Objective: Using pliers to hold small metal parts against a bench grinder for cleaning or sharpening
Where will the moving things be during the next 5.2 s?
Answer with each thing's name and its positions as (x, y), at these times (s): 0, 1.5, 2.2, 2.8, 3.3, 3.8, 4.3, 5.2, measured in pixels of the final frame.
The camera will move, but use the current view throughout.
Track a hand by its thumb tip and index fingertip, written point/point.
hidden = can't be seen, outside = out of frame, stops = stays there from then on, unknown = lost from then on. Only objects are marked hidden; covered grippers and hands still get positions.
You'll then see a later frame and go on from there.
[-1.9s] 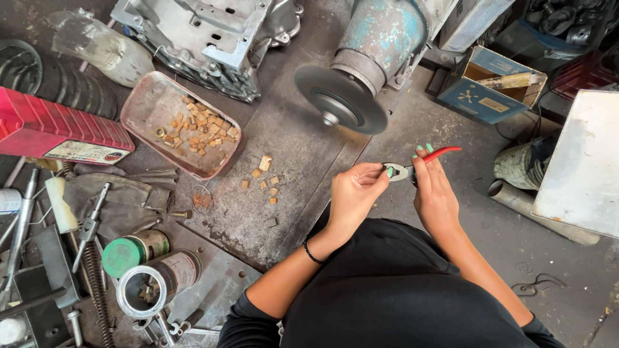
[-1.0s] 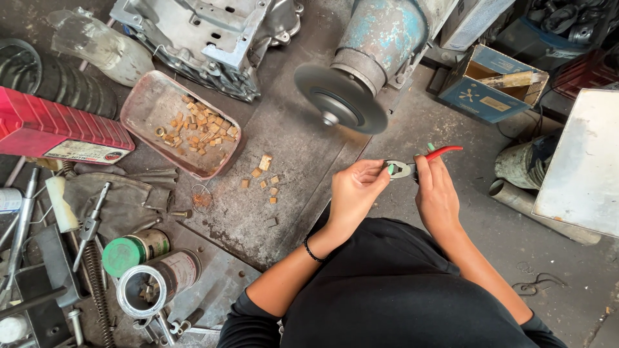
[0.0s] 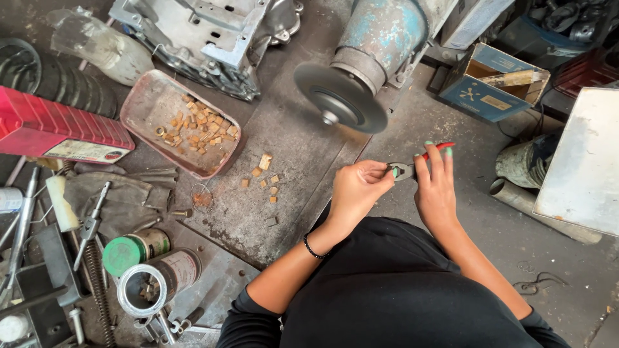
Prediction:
red-handled pliers: (413, 169) (411, 180) (404, 150) stops
left hand: (396, 175)/(387, 169) (420, 183)/(421, 167) (407, 150)/(411, 134) (405, 144)/(411, 133) (407, 141)/(415, 128) (411, 144)/(418, 131) (409, 143)/(418, 140) (406, 145)/(414, 133)
right hand: (431, 168)/(418, 154) (410, 197)/(413, 164) (408, 175)/(410, 138) (405, 175)/(410, 137) (410, 175)/(419, 138) (407, 177)/(417, 141) (410, 180)/(428, 144) (408, 175)/(420, 135)

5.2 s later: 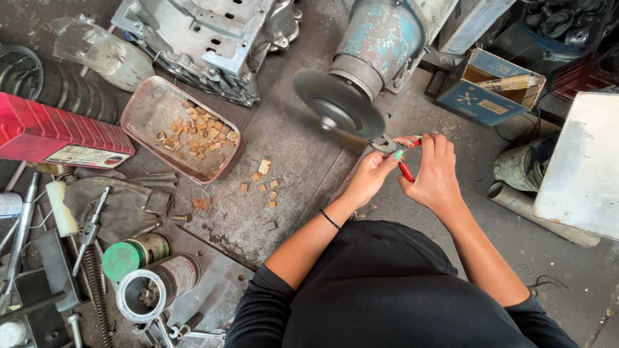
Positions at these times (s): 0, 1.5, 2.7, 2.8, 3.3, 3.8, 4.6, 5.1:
red-handled pliers: (398, 152) (398, 153) (397, 154) (395, 154) (385, 151) (393, 153) stops
left hand: (404, 149)/(412, 137) (407, 156)/(415, 140) (406, 157)/(412, 142) (404, 155)/(410, 139) (392, 150)/(399, 139) (398, 154)/(404, 145) (397, 155)/(402, 146) (402, 154)/(409, 145)
right hand: (406, 178)/(418, 140) (406, 175)/(415, 139) (405, 175)/(414, 139) (404, 176)/(413, 140) (395, 176)/(407, 138) stops

